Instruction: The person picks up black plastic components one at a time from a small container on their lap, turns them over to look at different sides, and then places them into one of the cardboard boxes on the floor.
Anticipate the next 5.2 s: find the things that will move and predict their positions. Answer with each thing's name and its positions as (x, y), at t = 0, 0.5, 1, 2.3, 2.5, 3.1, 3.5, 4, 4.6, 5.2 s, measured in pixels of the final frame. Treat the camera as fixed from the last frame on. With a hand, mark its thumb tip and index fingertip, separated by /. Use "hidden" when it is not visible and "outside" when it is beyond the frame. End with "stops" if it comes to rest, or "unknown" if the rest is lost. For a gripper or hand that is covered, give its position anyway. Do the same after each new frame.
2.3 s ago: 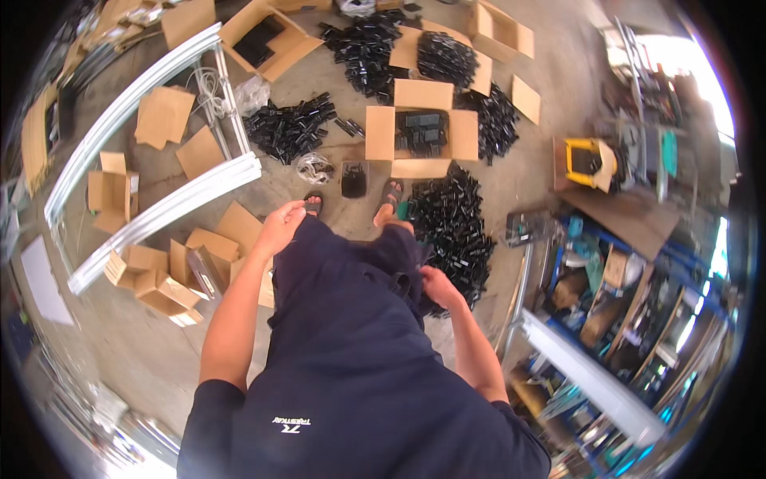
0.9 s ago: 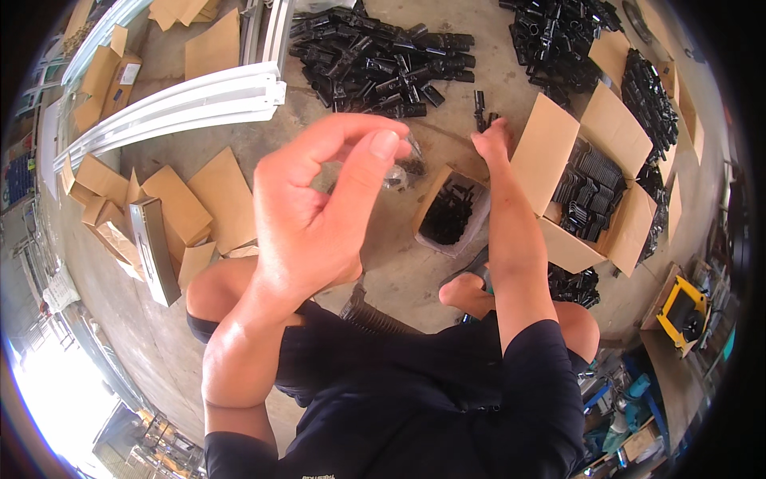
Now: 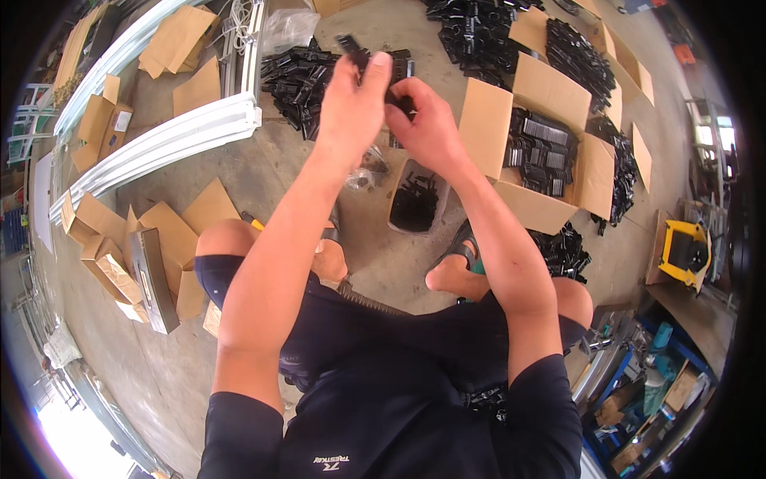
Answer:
black plastic pipe connector: (375, 74) (424, 148) (414, 217) (436, 193) (430, 195) (394, 184) (361, 188) (401, 212) (349, 187) (405, 188)
left hand: (384, 55)/(375, 56) (398, 112)/(451, 119) (397, 191)/(416, 191) (414, 190)/(414, 164) (415, 195)/(414, 165) (385, 174)/(367, 134) (373, 192)/(345, 140) (403, 189)/(379, 135) (385, 170)/(354, 117) (391, 191)/(393, 132)
right hand: (388, 110)/(394, 97) (430, 151)/(443, 67) (424, 192)/(425, 151) (427, 174)/(431, 156) (421, 179)/(427, 158) (418, 159)/(418, 155) (404, 217)/(406, 212) (408, 213)/(407, 206) (436, 144)/(433, 140) (442, 169)/(440, 157)

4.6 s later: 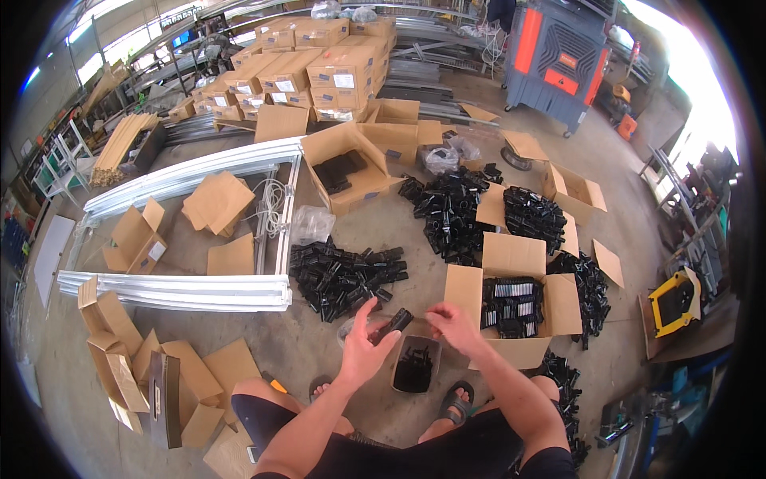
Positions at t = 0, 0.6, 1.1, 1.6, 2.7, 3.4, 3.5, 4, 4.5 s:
black plastic pipe connector: (390, 327) (410, 336) (411, 341) (407, 338) (367, 326) (380, 318) (376, 317) (390, 322) (402, 325)
left hand: (396, 335)/(373, 301) (400, 349)/(400, 309) (405, 351)/(410, 310) (407, 348)/(398, 313) (361, 328)/(359, 323) (375, 319)/(374, 314) (372, 314)/(371, 309) (388, 313)/(386, 310) (398, 318)/(397, 314)
right hand: (429, 316)/(426, 314) (433, 329)/(431, 322) (418, 346)/(415, 339) (425, 334)/(426, 321) (377, 347)/(378, 348) (369, 323)/(372, 317) (382, 309)/(384, 303) (415, 319)/(415, 309) (416, 324)/(419, 315)

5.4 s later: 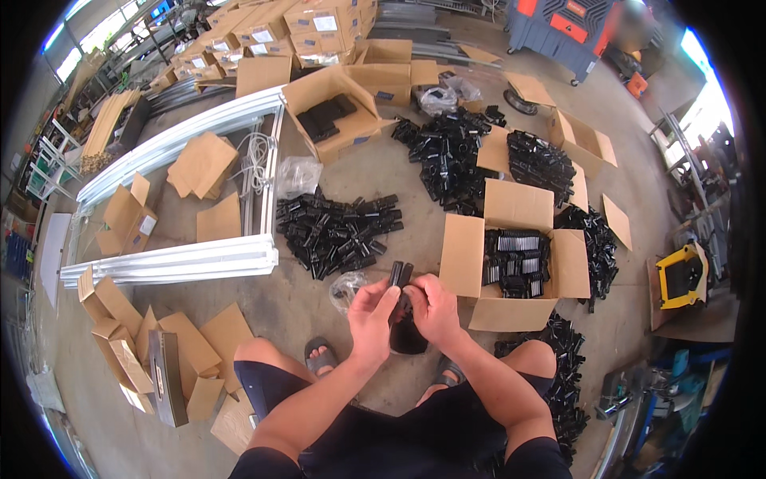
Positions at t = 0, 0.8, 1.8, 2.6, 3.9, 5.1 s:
black plastic pipe connector: (397, 289) (401, 289) (398, 287) (396, 288) (397, 288) (392, 273)
left hand: (392, 287)/(389, 282) (394, 288)/(392, 284) (390, 287)/(388, 283) (392, 289)/(390, 283) (393, 290)/(392, 282) (368, 270)/(374, 257)

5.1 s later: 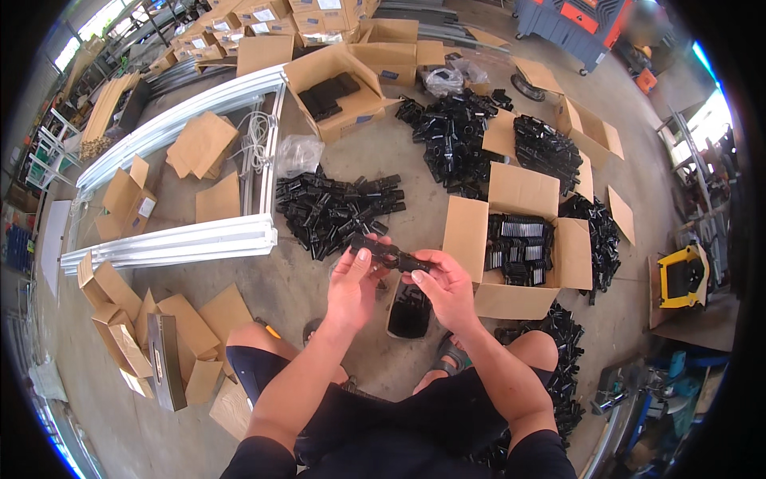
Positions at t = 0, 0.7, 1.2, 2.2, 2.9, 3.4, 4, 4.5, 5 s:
black plastic pipe connector: (390, 255) (390, 260) (397, 268) (399, 268) (410, 283) (351, 278) (377, 291) (387, 286) (383, 291)
left hand: (365, 252)/(372, 238) (386, 261)/(395, 253) (393, 269)/(402, 260) (398, 272)/(404, 259) (411, 301)/(409, 280) (358, 286)/(349, 269) (375, 303)/(374, 282) (382, 299)/(381, 278) (380, 307)/(381, 285)
right hand: (416, 274)/(414, 254) (401, 288)/(402, 262) (403, 287)/(409, 264) (405, 291)/(408, 269) (421, 285)/(416, 266) (408, 290)/(408, 290) (403, 305)/(403, 297) (419, 287)/(414, 280) (395, 297)/(391, 289)

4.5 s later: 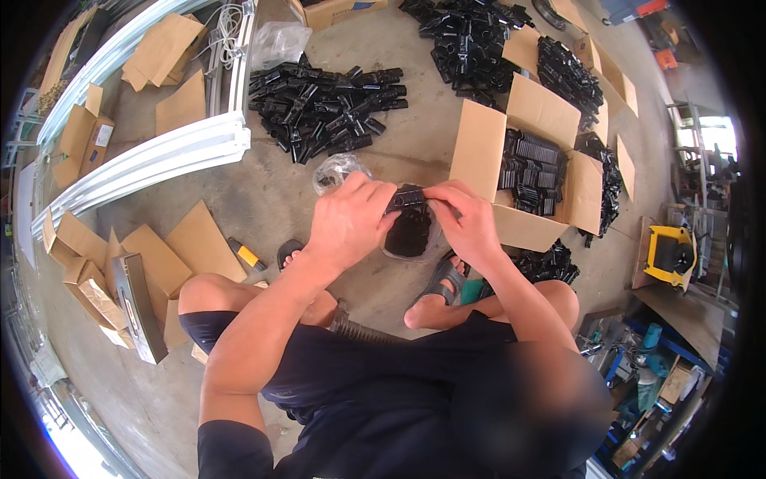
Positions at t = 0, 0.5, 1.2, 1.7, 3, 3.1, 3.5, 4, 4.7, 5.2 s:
black plastic pipe connector: (397, 200) (395, 208) (394, 202) (392, 194) (329, 162) (329, 162) (347, 182) (378, 222) (389, 208) (403, 203)
left hand: (390, 216)/(392, 191) (388, 227)/(393, 200) (397, 215)/(389, 190) (400, 210)/(395, 182) (316, 146)/(325, 136) (318, 146)/(326, 135) (336, 162)/(347, 155) (373, 208)/(377, 198) (382, 205)/(386, 196) (396, 198)/(403, 191)
right hand: (436, 205)/(430, 195) (411, 217)/(408, 207) (425, 206)/(420, 176) (413, 194)/(406, 173) (360, 195)/(360, 190) (361, 195)/(361, 189) (393, 188)/(387, 179) (410, 223)/(409, 213) (408, 215)/(410, 208) (423, 208)/(421, 201)

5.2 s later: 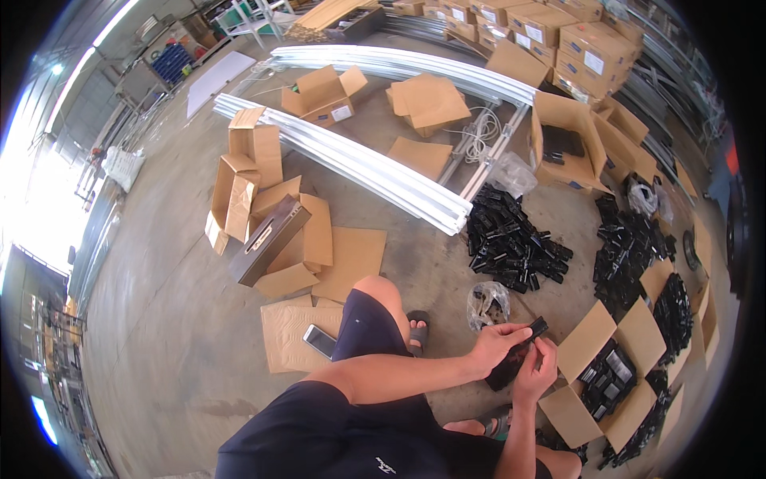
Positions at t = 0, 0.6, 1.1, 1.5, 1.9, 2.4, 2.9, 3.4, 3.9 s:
black plastic pipe connector: (527, 336) (453, 313) (507, 321) (510, 309) (516, 310) (513, 314) stops
left hand: (527, 331)/(531, 330) (450, 299)/(459, 294) (504, 309)/(511, 310) (506, 303)/(511, 299) (512, 304)/(517, 301) (510, 308)/(516, 304) (512, 316)/(518, 313) stops
right hand: (535, 347)/(538, 342) (472, 314)/(471, 309) (517, 324)/(520, 324) (520, 307)/(520, 318) (520, 312)/(520, 317) (516, 321)/(520, 320) (520, 322)/(515, 331) (517, 322)/(520, 324) (520, 324)/(519, 331)

